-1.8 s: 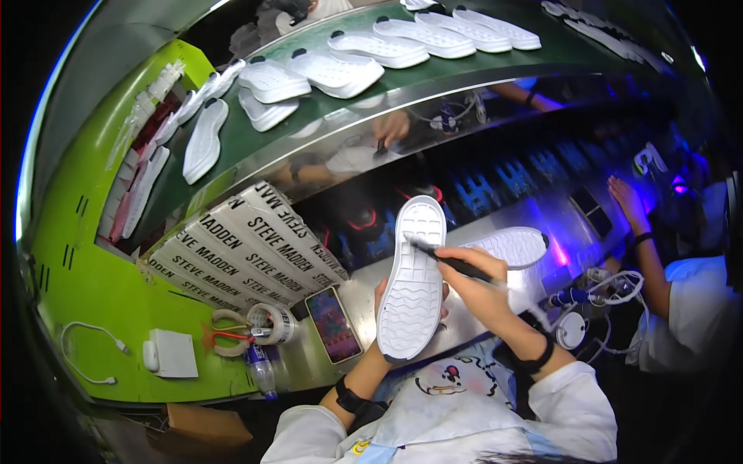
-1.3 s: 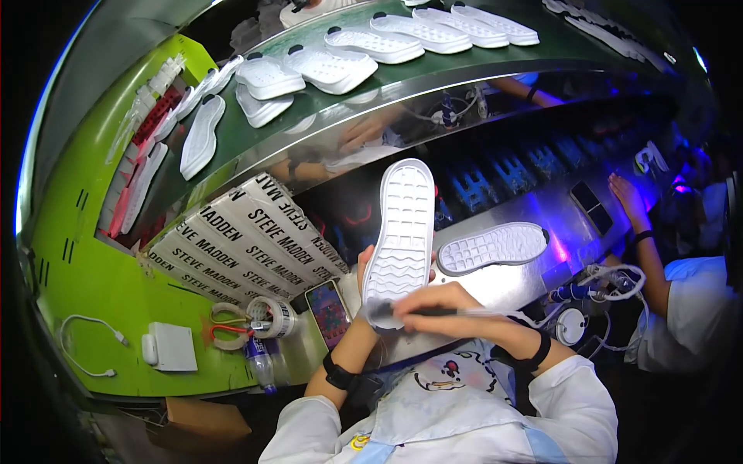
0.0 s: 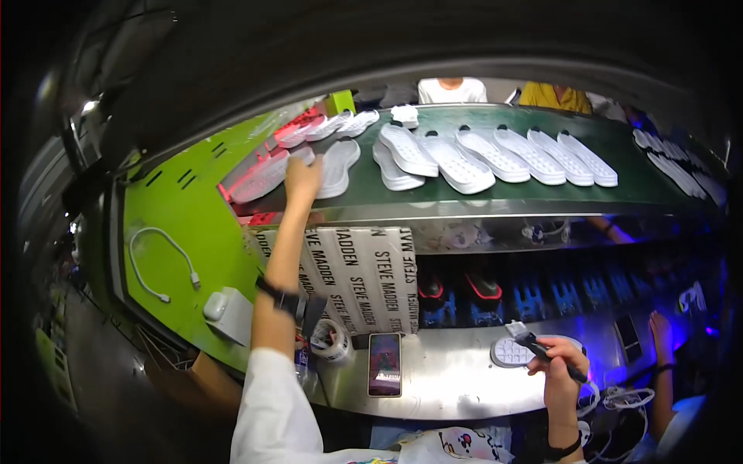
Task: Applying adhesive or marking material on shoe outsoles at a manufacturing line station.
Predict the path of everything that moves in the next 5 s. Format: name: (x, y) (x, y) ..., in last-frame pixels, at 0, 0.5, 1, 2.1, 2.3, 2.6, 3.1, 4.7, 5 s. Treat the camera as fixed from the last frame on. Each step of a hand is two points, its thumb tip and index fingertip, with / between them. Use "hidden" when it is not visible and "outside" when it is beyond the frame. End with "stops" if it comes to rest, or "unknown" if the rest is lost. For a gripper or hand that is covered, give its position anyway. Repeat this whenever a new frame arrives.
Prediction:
black adhesive brush with tube: (546, 353) (528, 378) (457, 397) (479, 366) (480, 368) (476, 386) (499, 391) (513, 381) (468, 391)
white shoe sole: (337, 168) (401, 298) (462, 330) (468, 340) (462, 331) (474, 324) (489, 367) hidden hidden
white shoe sole: (407, 150) (407, 150) (407, 150) (407, 150) (407, 150) (407, 150) (407, 150) (440, 331) (462, 347)
left hand: (309, 180)/(312, 182) (367, 308)/(398, 302) (434, 336)/(466, 339) (445, 334)/(483, 334) (446, 323)/(481, 315) (453, 317)/(491, 326) (490, 342)/(496, 357) (401, 332)/(444, 330) (432, 343)/(466, 345)
right hand: (551, 360)/(548, 354) (521, 386)/(522, 373) (447, 397)/(446, 385) (472, 371)/(472, 360) (461, 380)/(459, 368) (467, 386)/(459, 386) (479, 396)/(474, 395) (513, 381)/(513, 370) (463, 387)/(461, 376)

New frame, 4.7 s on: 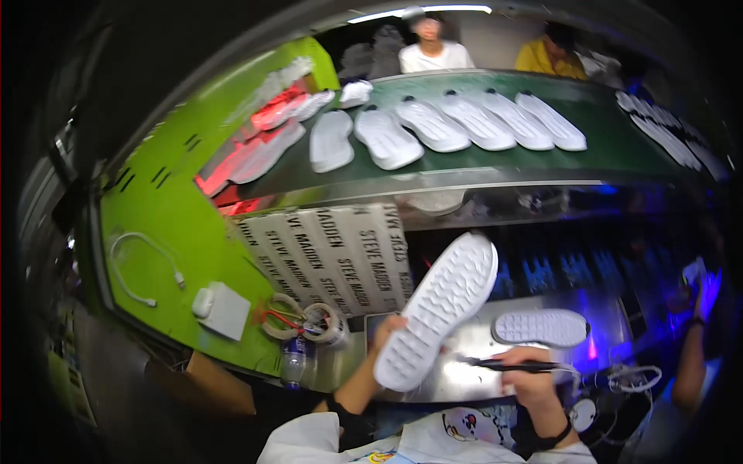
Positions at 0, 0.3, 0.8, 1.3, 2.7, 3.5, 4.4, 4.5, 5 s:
black adhesive brush with tube: (513, 365) (467, 374) (471, 374) (505, 348) (501, 370) (540, 339) (574, 334) (573, 333) (559, 325)
white shoe sole: (437, 311) (470, 323) (493, 330) (484, 308) (504, 348) (259, 152) hidden hidden hidden
white shoe sole: (387, 138) (387, 138) (387, 138) (387, 138) (387, 138) (387, 138) (338, 147) (336, 148) hidden
left hand: (395, 314)/(440, 311) (432, 322)/(466, 324) (470, 313)/(486, 326) (445, 299)/(486, 305) (498, 326)/(500, 340) (290, 171)/(302, 162) (364, 152)/(351, 120) (346, 164)/(331, 116) (455, 110)/(417, 94)
right hand: (513, 365)/(513, 354) (461, 370)/(459, 359) (462, 387)/(451, 378) (501, 361)/(497, 350) (491, 377)/(482, 376) (560, 337)/(541, 339) (591, 329)/(576, 329) (591, 329)/(576, 329) (577, 321)/(562, 320)

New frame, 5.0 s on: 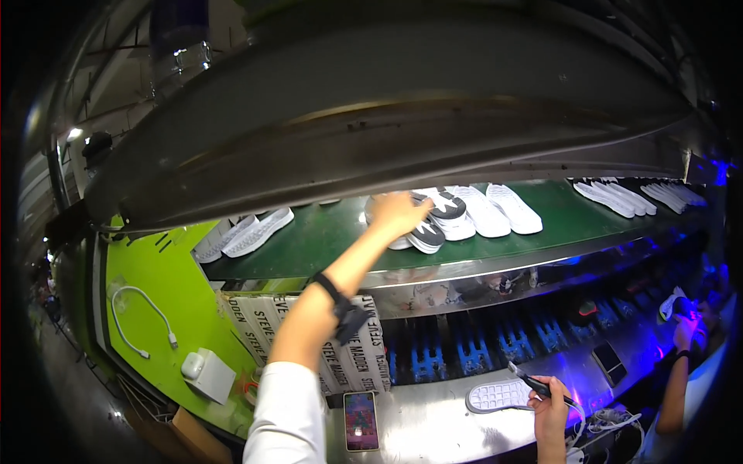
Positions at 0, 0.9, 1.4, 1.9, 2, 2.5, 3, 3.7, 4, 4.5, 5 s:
black adhesive brush with tube: (539, 386) (475, 409) (436, 445) (459, 444) (477, 454) (441, 440) (466, 426) (494, 436) (534, 404) (526, 392) (482, 425)
white sole with dark tread: (420, 230) (419, 399) (430, 382) (460, 433) (438, 438) (446, 389) (456, 377) (468, 413) (462, 402) (244, 240) (244, 240)
white shoe sole: (392, 235) (392, 235) (392, 235) (392, 235) (392, 235) (392, 235) (392, 235) (392, 235) (392, 235) (332, 222) (426, 391)
left hand: (437, 205)/(404, 190) (374, 403)/(424, 402) (412, 394)/(444, 397) (459, 418)/(461, 429) (452, 419)/(452, 429) (421, 392)/(459, 381) (427, 375)/(464, 378) (473, 402)/(477, 412) (458, 392)/(468, 406) (312, 232)/(293, 224) (391, 398)/(427, 385)
right hand: (556, 380)/(541, 381) (476, 414)/(472, 403) (429, 450)/(421, 440) (455, 453)/(444, 447) (473, 462)/(461, 458) (435, 444)/(430, 433) (448, 427)/(441, 436) (477, 444)/(472, 443) (529, 402)/(522, 403) (516, 400)/(523, 386) (471, 437)/(465, 426)

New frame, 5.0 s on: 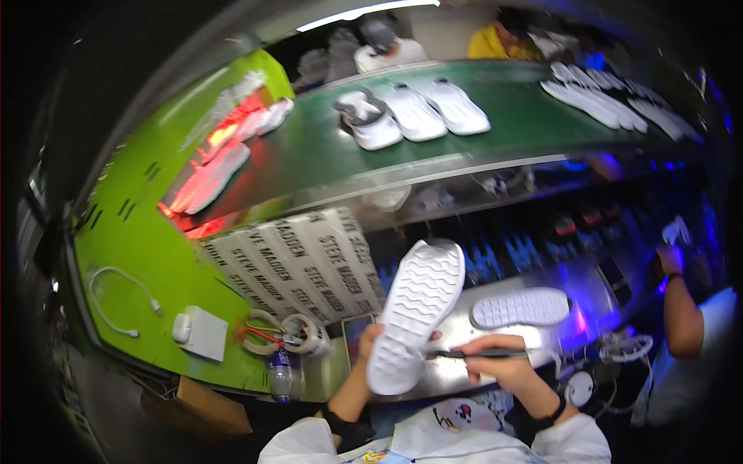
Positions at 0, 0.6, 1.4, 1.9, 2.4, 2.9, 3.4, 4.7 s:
black adhesive brush with tube: (482, 353) (453, 370) (496, 312) (463, 345) (470, 356) (486, 364) (507, 345) (454, 321)
white shoe sole: (416, 316) (457, 307) (455, 311) (448, 285) (479, 316) (476, 333) (452, 305) (218, 172)
white sole with dark tread: (360, 108) (360, 108) (360, 108) (360, 108) (360, 108) (360, 108) (360, 108) (421, 329)
left hand: (381, 325)/(421, 306) (427, 294)/(465, 307) (427, 314)/(472, 313) (417, 291)/(465, 287) (452, 306)/(479, 319) (476, 310)/(480, 324) (432, 290)/(454, 299) (390, 337)/(425, 335)
right hand: (470, 366)/(463, 353) (441, 380)/(432, 368) (484, 317)/(485, 303) (446, 350)/(440, 344) (453, 359)/(448, 362) (469, 372)/(465, 366) (504, 351)/(492, 354) (445, 331)/(446, 316)

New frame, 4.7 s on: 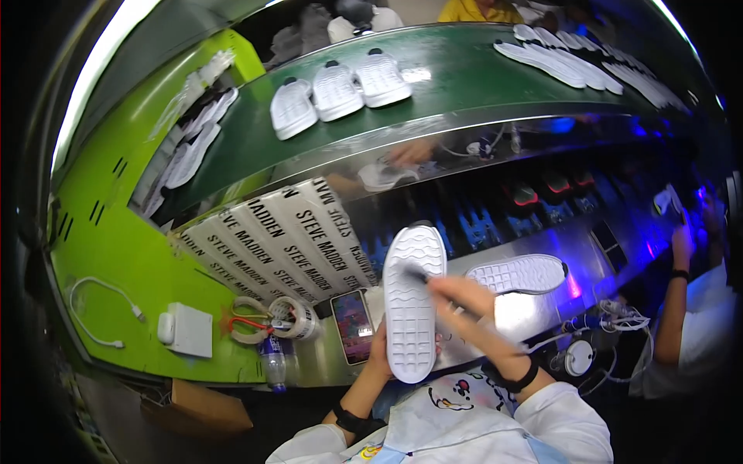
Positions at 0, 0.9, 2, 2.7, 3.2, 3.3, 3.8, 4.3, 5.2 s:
black adhesive brush with tube: (447, 293) (451, 358) (444, 355) (477, 347) (489, 312) (527, 279) (533, 277) (539, 283) (457, 356)
white sole with dark tread: (412, 303) (454, 329) (435, 271) (472, 310) (394, 222) (269, 156) (189, 168) stops
white shoe sole: (293, 108) (293, 108) (293, 108) (293, 108) (293, 108) (293, 108) (250, 133) (253, 203) (462, 285)
left hand: (381, 314)/(417, 308) (454, 308)/(448, 331) (402, 267)/(449, 263) (457, 315)/(469, 298) (365, 219)/(409, 217) (278, 177)/(318, 163) (236, 158)/(237, 150) (241, 230)/(253, 206) (428, 271)/(458, 278)
right hand: (438, 305)/(437, 288) (446, 364)/(433, 361) (434, 351)/(427, 353) (464, 356)/(458, 355) (521, 305)/(503, 309) (544, 288)/(518, 286) (530, 288)/(529, 271) (540, 297)/(539, 276) (449, 365)/(434, 354)

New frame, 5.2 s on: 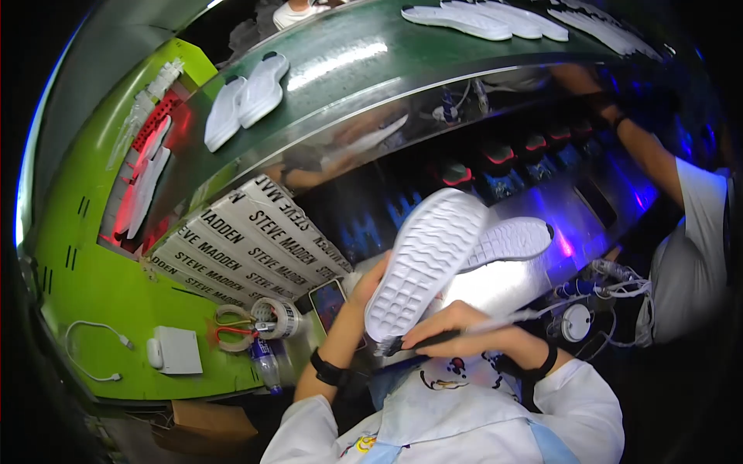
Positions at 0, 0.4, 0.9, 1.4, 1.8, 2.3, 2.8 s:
black adhesive brush with tube: (430, 339) (476, 341) (414, 330) (439, 319) (455, 327) (521, 308) (512, 253)
white shoe sole: (424, 264) (420, 319) (408, 257) (412, 252) (458, 278) (441, 286) (143, 171)
left hand: (391, 253)/(424, 255) (433, 291)/(443, 306) (385, 273)/(424, 250) (380, 256)/(428, 247) (431, 257)/(453, 273) (438, 268)/(447, 282) (166, 169)/(183, 156)
right hand: (423, 349)/(405, 340) (467, 348)/(449, 347) (414, 324)/(407, 312) (422, 321)/(417, 327) (438, 336)/(429, 332) (506, 308)/(499, 308) (539, 242)/(515, 250)

